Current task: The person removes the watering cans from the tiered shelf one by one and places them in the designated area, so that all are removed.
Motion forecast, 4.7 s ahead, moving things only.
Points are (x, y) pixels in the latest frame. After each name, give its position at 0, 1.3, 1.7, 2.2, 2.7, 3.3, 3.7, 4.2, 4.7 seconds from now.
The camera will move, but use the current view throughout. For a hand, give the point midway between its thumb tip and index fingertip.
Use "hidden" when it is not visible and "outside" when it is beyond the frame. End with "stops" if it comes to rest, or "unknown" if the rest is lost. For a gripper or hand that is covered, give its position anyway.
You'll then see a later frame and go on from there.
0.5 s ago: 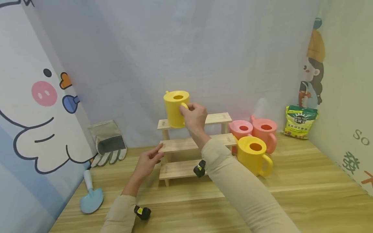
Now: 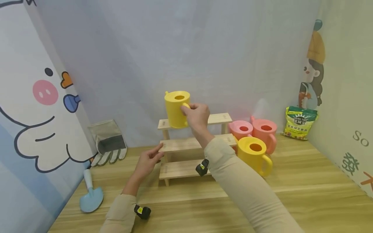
yellow watering can: (177, 109) (225, 110) (246, 115) (266, 119) (274, 126) (290, 129) (291, 138) (285, 147) (281, 156)
right hand: (181, 109) (229, 110) (253, 114) (270, 119) (279, 126) (291, 134) (294, 142) (289, 150) (285, 159)

